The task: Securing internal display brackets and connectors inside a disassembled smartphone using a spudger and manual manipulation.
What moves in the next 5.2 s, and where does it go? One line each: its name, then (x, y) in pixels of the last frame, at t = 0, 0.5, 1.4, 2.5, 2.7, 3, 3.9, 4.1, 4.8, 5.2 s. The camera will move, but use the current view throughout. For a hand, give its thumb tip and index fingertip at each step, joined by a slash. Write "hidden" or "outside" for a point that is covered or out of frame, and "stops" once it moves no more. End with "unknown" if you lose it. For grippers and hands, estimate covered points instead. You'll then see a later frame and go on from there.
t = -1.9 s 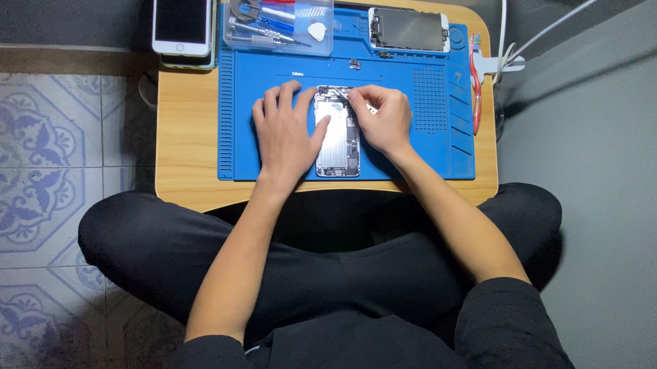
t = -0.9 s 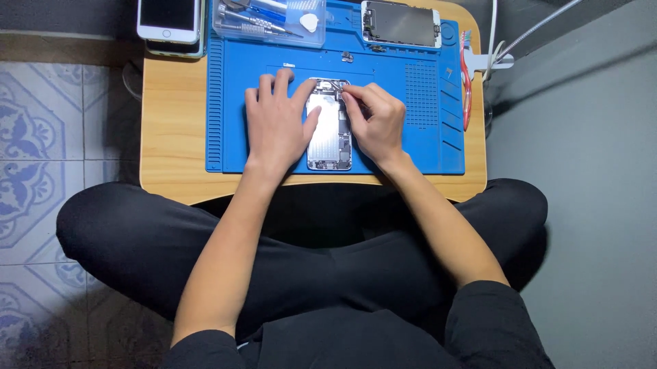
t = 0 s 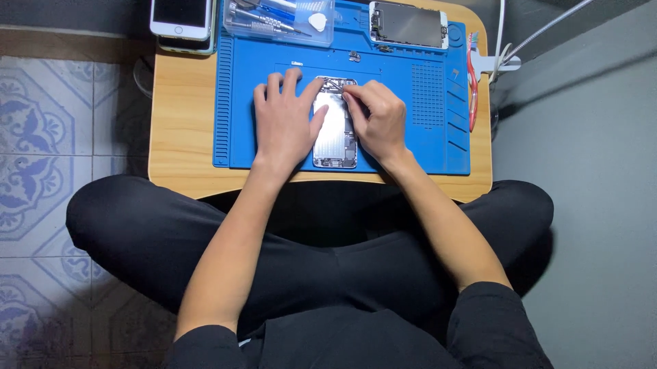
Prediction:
metal tweezers: (348, 92) (349, 93) (357, 80) (416, 77) (420, 80) (417, 81) (391, 71) (360, 39) (328, 41) (332, 40)
right hand: (346, 94)/(344, 90) (347, 95)/(344, 90) (362, 86)/(360, 82) (403, 85)/(407, 86) (401, 88)/(406, 90) (401, 89)/(405, 89) (392, 61)/(391, 67) (340, 42)/(339, 45) (312, 44)/(311, 50) (316, 44)/(314, 52)

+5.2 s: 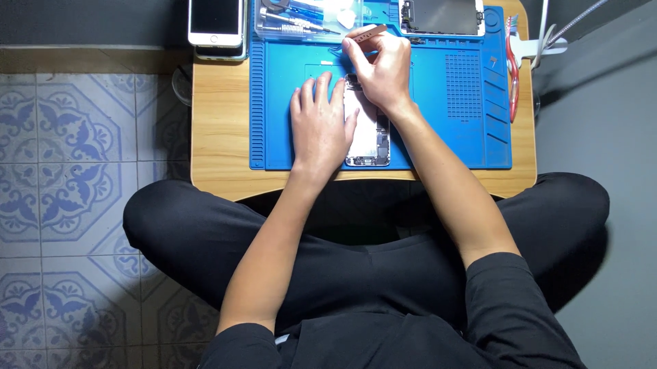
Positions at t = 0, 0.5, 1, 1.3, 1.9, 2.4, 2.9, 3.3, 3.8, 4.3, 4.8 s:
metal tweezers: (362, 35) (408, 86) (405, 98) (429, 91) (411, 111) (413, 108) (414, 110) (413, 110) (411, 112) (407, 114) (411, 105)
tiny metal bracket: hidden (374, 87) (372, 100) (365, 94) (375, 95) (377, 97) (378, 99) (377, 101) stops
left hand: (355, 109)/(340, 81) (364, 92)/(360, 97) (362, 97)/(358, 102) (361, 94)/(358, 97) (364, 95)/(363, 98) (365, 96)/(366, 96) (366, 97)/(365, 98) (365, 97)/(363, 100) (363, 98)/(362, 101) (361, 98)/(360, 101) (365, 100)/(360, 106)
right hand: (346, 40)/(344, 48) (386, 92)/(386, 90) (386, 102)/(387, 97) (404, 92)/(405, 90) (389, 106)/(391, 100) (388, 109)/(391, 101) (391, 110)/(391, 105) (389, 108)/(391, 104) (390, 111)/(391, 107) (386, 112)/(388, 107) (390, 107)/(393, 103)

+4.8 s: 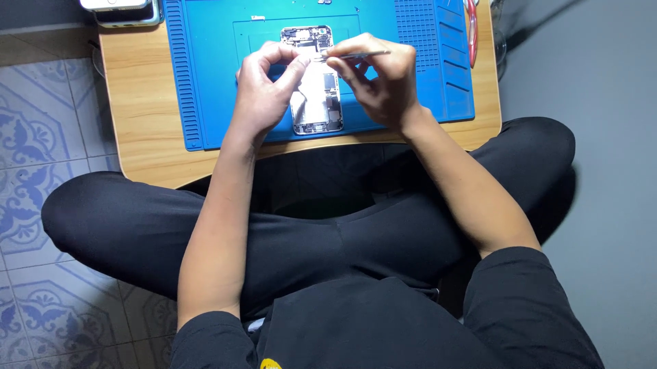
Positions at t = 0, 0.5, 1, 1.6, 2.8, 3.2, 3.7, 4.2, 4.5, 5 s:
metal tweezers: (354, 55) (350, 67) (347, 70) (350, 69) (346, 62) (348, 21) (329, 19) stops
left hand: (307, 57)/(304, 65) (308, 60)/(308, 63) (308, 58)/(309, 62) (304, 60)/(305, 67) (305, 56)/(303, 56) (301, 60)/(286, 30) (297, 62)/(290, 30) stops
right hand: (330, 61)/(333, 55) (326, 72)/(330, 59) (323, 70)/(327, 64) (322, 72)/(326, 64) (330, 60)/(330, 56) (327, 23)/(326, 23) (312, 23)/(312, 25) stops

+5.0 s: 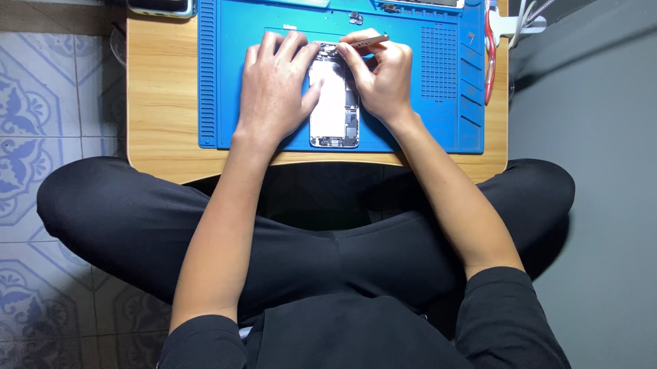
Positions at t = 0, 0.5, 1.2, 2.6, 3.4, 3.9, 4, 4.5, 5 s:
metal tweezers: (361, 43) (364, 41) (463, 49) (456, 47) (450, 53) stops
small blue screwdriver: hidden hidden hidden hidden hidden outside outside (394, 46) (388, 42)
left hand: (319, 76)/(318, 44) (320, 76)/(317, 45) (328, 69)/(314, 49) (319, 69)/(317, 45) (318, 63)/(313, 49) stops
right hand: (342, 43)/(342, 43) (346, 39)/(344, 44) (448, 44)/(449, 30) (454, 51)/(457, 34) outside outside outside (383, 44)/(386, 46) (377, 53)/(393, 25)

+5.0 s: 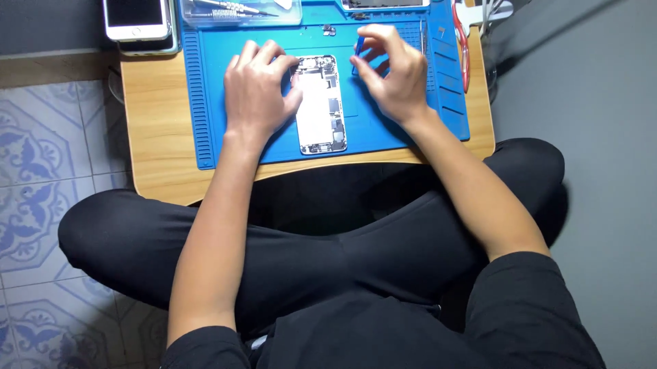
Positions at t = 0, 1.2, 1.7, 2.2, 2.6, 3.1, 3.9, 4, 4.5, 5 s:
small blue screwdriver: (358, 49) (353, 52) (348, 34) (312, 30) (309, 37) (310, 37) (302, 38) (302, 40) (298, 40) (294, 41)
right hand: (350, 61)/(360, 34) (349, 65)/(355, 36) (337, 49)/(356, 24) (300, 49)/(316, 19) (298, 54)/(312, 23) (298, 54)/(314, 26) (301, 40)/(299, 33) (297, 42)/(304, 31) (292, 41)/(294, 32) (296, 40)/(299, 35)

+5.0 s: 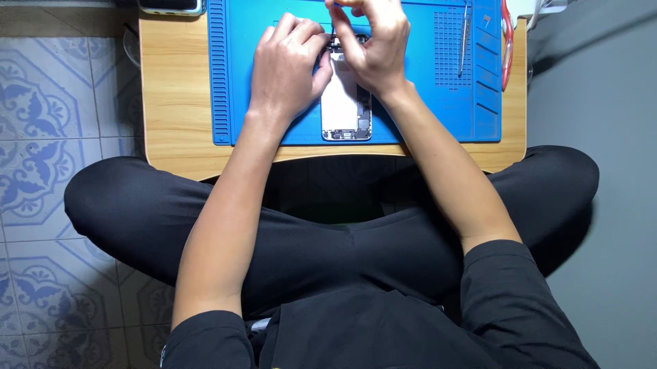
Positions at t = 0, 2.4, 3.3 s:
right hand: (334, 9)/(338, 4) (328, 17)/(338, 15) (328, 20)/(337, 22)

